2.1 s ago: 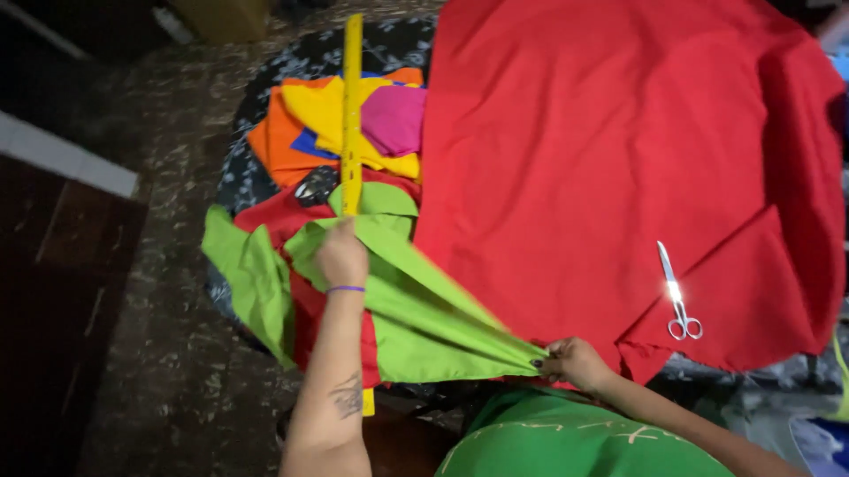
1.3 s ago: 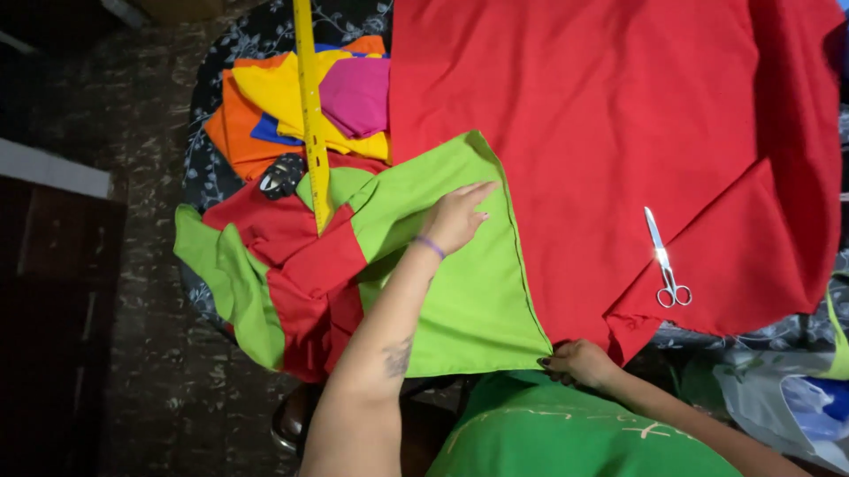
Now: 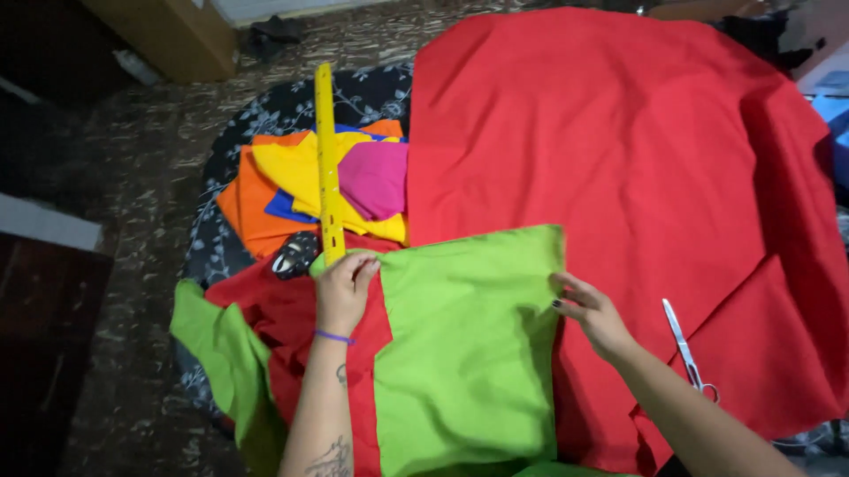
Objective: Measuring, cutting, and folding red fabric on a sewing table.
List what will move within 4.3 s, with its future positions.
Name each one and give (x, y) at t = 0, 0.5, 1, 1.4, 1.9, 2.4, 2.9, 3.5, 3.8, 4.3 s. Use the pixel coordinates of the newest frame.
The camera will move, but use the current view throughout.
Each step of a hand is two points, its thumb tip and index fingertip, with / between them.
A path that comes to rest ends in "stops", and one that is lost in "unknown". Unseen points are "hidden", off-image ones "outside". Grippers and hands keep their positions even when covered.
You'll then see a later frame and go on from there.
green and red sewn cloth: (391, 358) (412, 334) (408, 334) (401, 335) (387, 339) (383, 329) (390, 328) (369, 329) (218, 334) (255, 344)
left hand: (377, 261)/(376, 256) (413, 222)/(414, 225) (406, 215)/(406, 220) (419, 231)/(404, 204) (444, 446)/(450, 456) (436, 444)/(427, 449) (449, 447)/(441, 451) (449, 417)/(442, 413) outside (278, 383)/(250, 369)
right hand: (555, 306)/(560, 276) (565, 271)/(577, 241) (541, 277)/(571, 246) (562, 265)/(584, 238) (583, 420)/(593, 433) (576, 435)/(579, 432) (596, 443)/(596, 439) (565, 441)/(558, 425) (693, 393)/(691, 370) (685, 404)/(700, 391)

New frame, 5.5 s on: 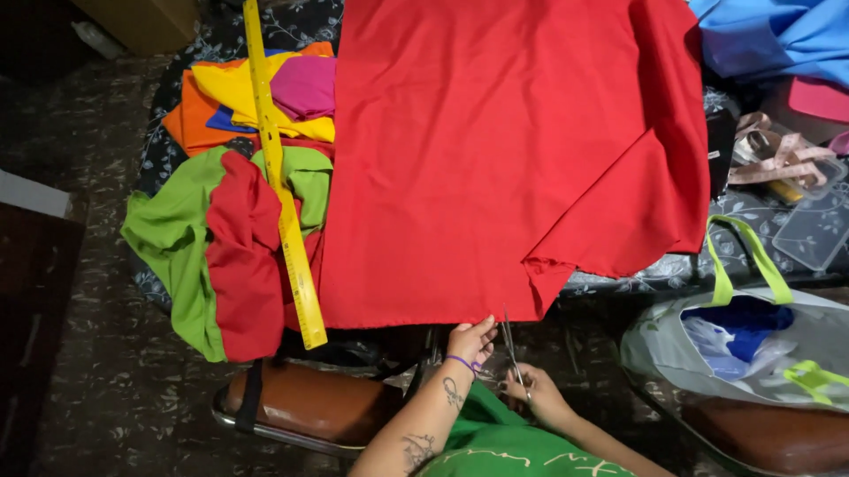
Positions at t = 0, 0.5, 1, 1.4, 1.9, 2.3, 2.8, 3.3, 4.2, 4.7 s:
silver scissors: (513, 360) (511, 334) (513, 336) (511, 336) (511, 340) (511, 340) (509, 314) (511, 315) (509, 278) (509, 281)
right hand: (500, 383)/(508, 387) (492, 352)/(501, 364) (497, 354)/(507, 369) (497, 352)/(506, 369) (495, 354)/(506, 370) (494, 360)/(508, 373) (496, 330)/(505, 349) (494, 327)/(502, 342) (497, 290)/(506, 310) (494, 295)/(502, 310)

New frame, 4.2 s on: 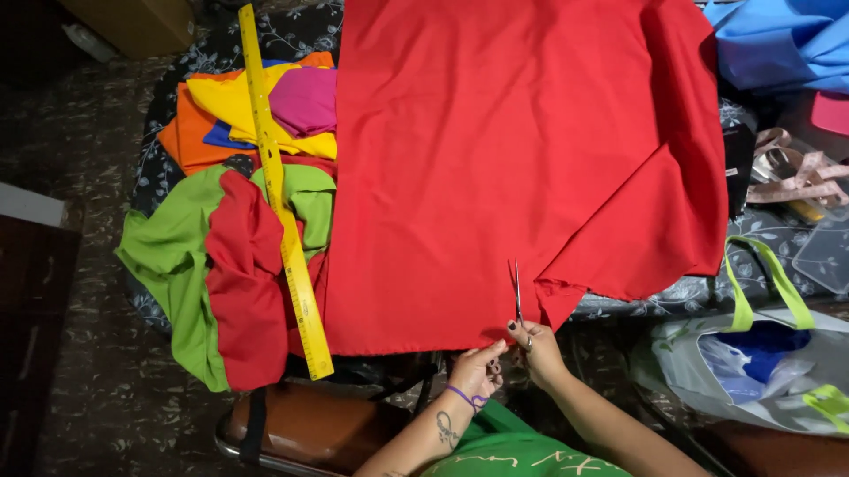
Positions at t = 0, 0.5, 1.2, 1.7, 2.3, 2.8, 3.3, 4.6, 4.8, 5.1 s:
silver scissors: (519, 305) (518, 306) (515, 271) (515, 275) (513, 256) (509, 242) (508, 243) (504, 208) (505, 205) (507, 200)
left hand: (504, 340)/(503, 344) (504, 340)/(502, 343) (503, 338)/(500, 346) (502, 339)/(500, 345) (499, 339)/(496, 345) (499, 339)/(493, 341) (498, 340)/(493, 342) (497, 338)/(489, 342) (497, 348)/(477, 356) (497, 352)/(494, 350)
right hand: (507, 321)/(517, 341) (504, 325)/(512, 340) (505, 286)/(518, 306) (501, 292)/(512, 310) (503, 275)/(506, 291) (497, 257)/(508, 276) (490, 262)/(502, 276) (493, 220)/(505, 240) (495, 218)/(510, 237) (497, 213)/(516, 233)

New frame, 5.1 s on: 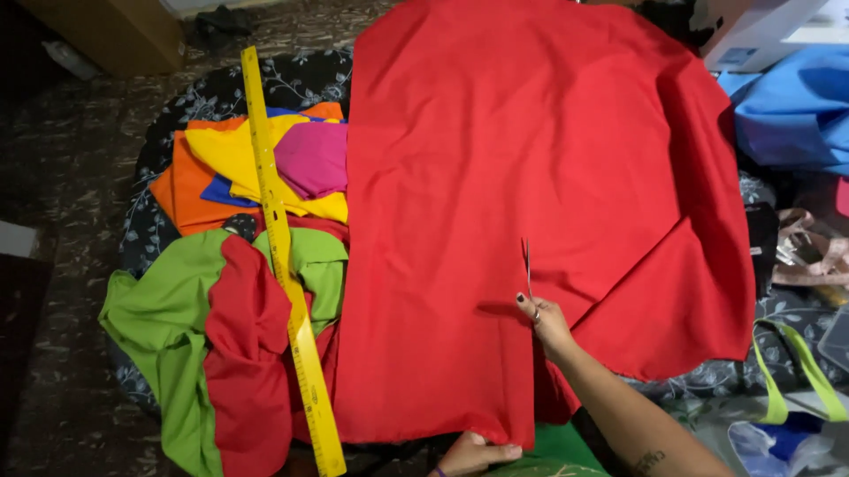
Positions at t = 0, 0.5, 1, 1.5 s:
right hand: (517, 294)/(538, 315) (512, 299)/(506, 311) (513, 291)/(519, 312) (513, 293)/(539, 313)

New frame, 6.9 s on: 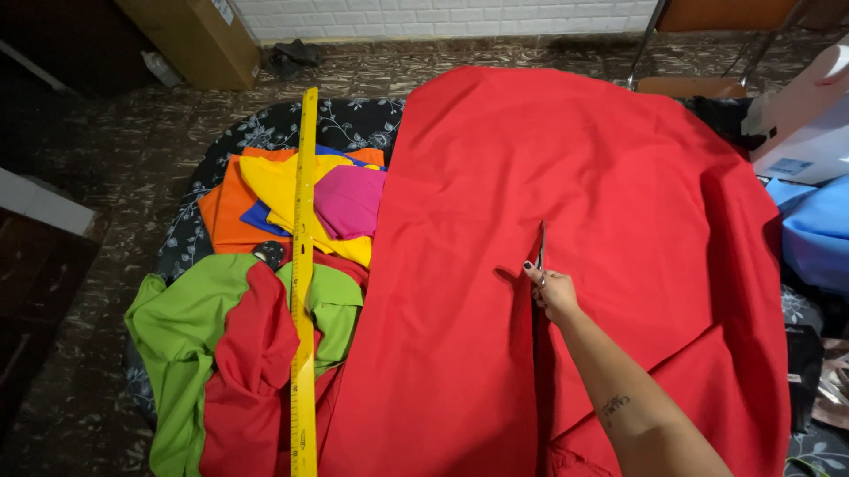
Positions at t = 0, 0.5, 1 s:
silver scissors: (541, 254) (541, 266) (650, 430)
right hand: (525, 263)/(538, 283) (525, 272)/(536, 294) (634, 468)/(671, 452)

